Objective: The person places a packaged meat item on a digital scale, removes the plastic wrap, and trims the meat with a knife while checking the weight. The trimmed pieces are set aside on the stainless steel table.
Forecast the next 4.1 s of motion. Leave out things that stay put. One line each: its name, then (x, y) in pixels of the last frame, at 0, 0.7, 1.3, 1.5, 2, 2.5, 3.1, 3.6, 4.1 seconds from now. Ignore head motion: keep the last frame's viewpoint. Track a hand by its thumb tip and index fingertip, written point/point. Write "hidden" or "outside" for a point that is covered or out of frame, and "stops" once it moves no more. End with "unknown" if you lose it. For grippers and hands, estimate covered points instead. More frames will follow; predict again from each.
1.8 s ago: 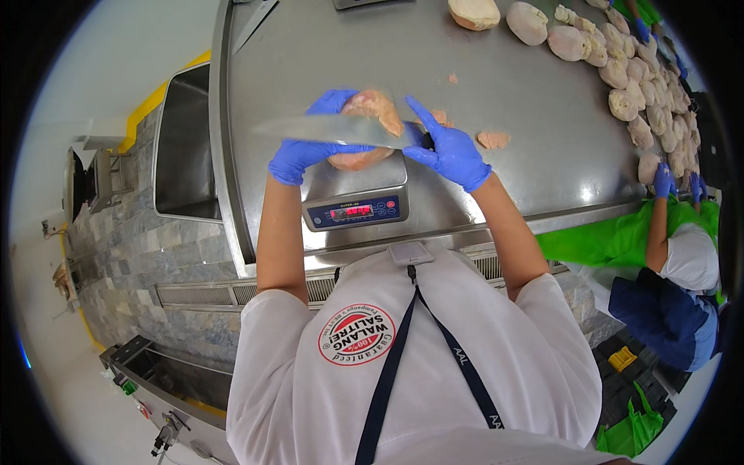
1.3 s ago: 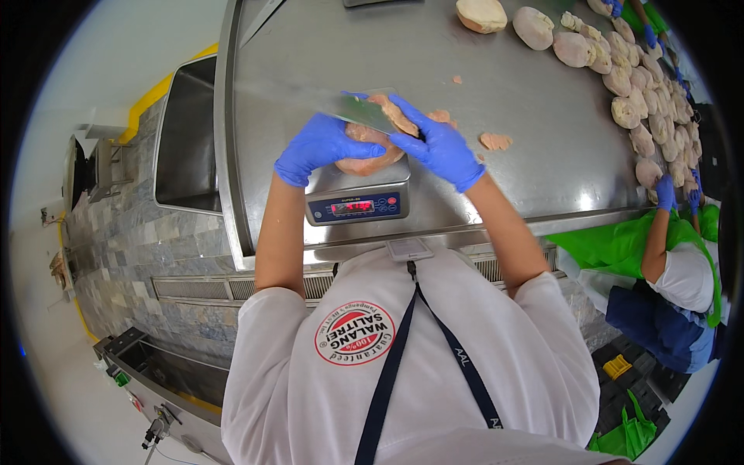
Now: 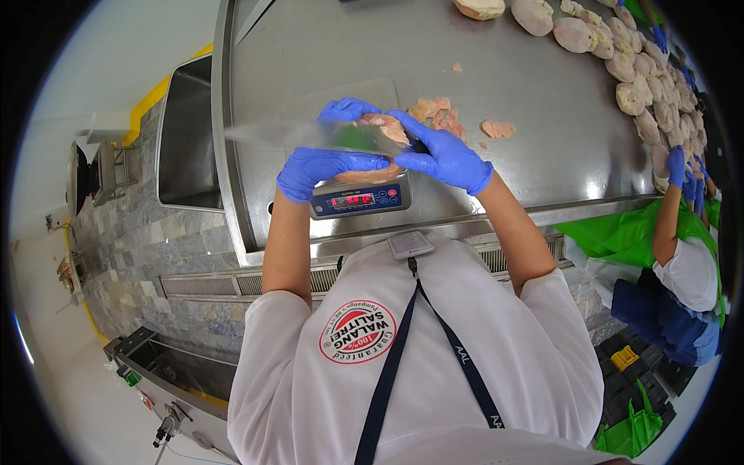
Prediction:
large knife with black handle: (343, 137) (333, 158) (326, 141) (326, 150) (327, 84) (372, 122) (328, 150) (383, 64) (353, 166)
large pink chunk of meat: (370, 148) (357, 127) (347, 124) (348, 127) (362, 161) (356, 138) (360, 124) (376, 135) (380, 129)
small oval slice of meat: (389, 128) (376, 145) (371, 143) (369, 150) (377, 102) hidden hidden hidden hidden
left hand: (385, 158)/(378, 116) (341, 95)/(339, 91) (330, 90)/(336, 86) (328, 92)/(334, 89) (345, 109)/(346, 107) (328, 88)/(355, 92) (330, 94)/(353, 91) (345, 95)/(368, 93) (364, 98)/(383, 95)
right hand: (394, 160)/(393, 115) (382, 183)/(390, 124) (371, 168)/(383, 118) (372, 174)/(383, 117) (363, 130)/(381, 84) (400, 162)/(421, 109) (370, 172)/(375, 111) (394, 103)/(417, 70) (400, 183)/(397, 122)

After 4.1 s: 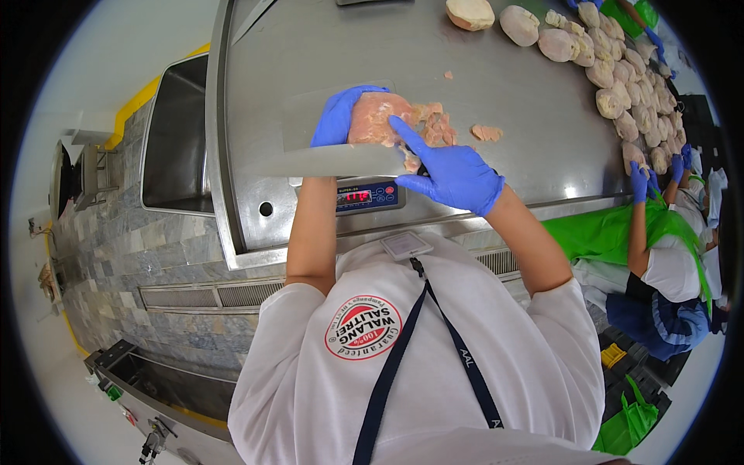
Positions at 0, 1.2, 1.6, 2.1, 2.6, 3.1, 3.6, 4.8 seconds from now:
large knife with black handle: (355, 160) (453, 89) (379, 114) (355, 89) (355, 110) (353, 107) (356, 133) (342, 98)
large pink chunk of meat: (379, 128) (381, 123) (371, 126) (369, 132) (366, 138) (367, 137) (361, 149) (362, 129)
long thin slice of meat: hidden hidden hidden hidden (387, 121) (386, 120) (394, 139) (378, 113)
left hand: (365, 98)/(382, 96) (384, 101)/(340, 67) (391, 133)/(347, 81) (387, 142)/(353, 86) (385, 154)/(348, 96) (385, 160)/(357, 98) (368, 185)/(355, 122) (351, 101)/(356, 94)
right hand: (401, 178)/(399, 120) (447, 127)/(462, 114) (404, 157)/(415, 120) (388, 129)/(389, 96) (385, 155)/(400, 116) (386, 148)/(393, 115) (393, 158)/(390, 119) (376, 138)/(381, 99)

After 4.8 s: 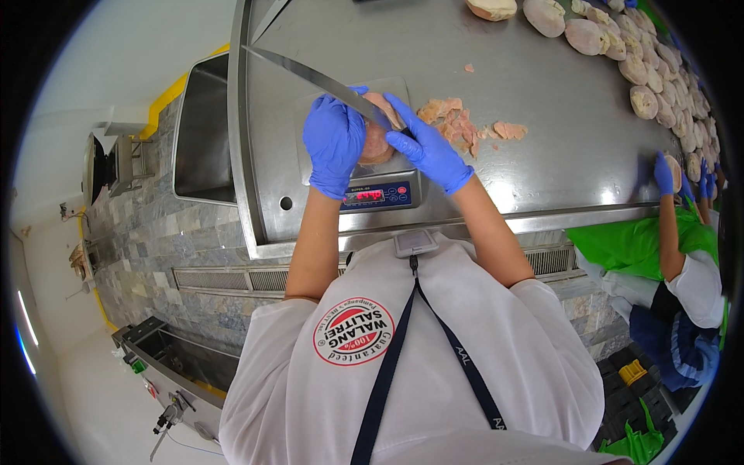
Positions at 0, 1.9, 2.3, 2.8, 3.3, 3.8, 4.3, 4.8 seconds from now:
large knife with black handle: (349, 98) (352, 115) (353, 98) (353, 112) (360, 86) (359, 106) (367, 78) (460, 111)
large pink chunk of meat: (370, 129) (363, 136) (365, 134) (359, 124) (370, 123) (367, 129) (367, 140) (361, 145)
long thin slice of meat: (387, 112) (394, 128) (394, 123) (392, 133) (401, 115) (406, 119) (403, 102) (453, 128)
left hand: (356, 101)/(363, 93) (353, 101)/(355, 91) (345, 96)/(352, 88) (339, 91)/(341, 87) (354, 89)/(349, 79) (375, 128)/(354, 87) (381, 146)/(359, 86) (285, 120)/(261, 87)
right hand: (383, 138)/(391, 97) (392, 156)/(397, 118) (382, 139)/(388, 116) (389, 151)/(396, 110) (388, 129)/(399, 98) (394, 139)/(396, 101) (388, 104)/(390, 95) (455, 146)/(479, 110)

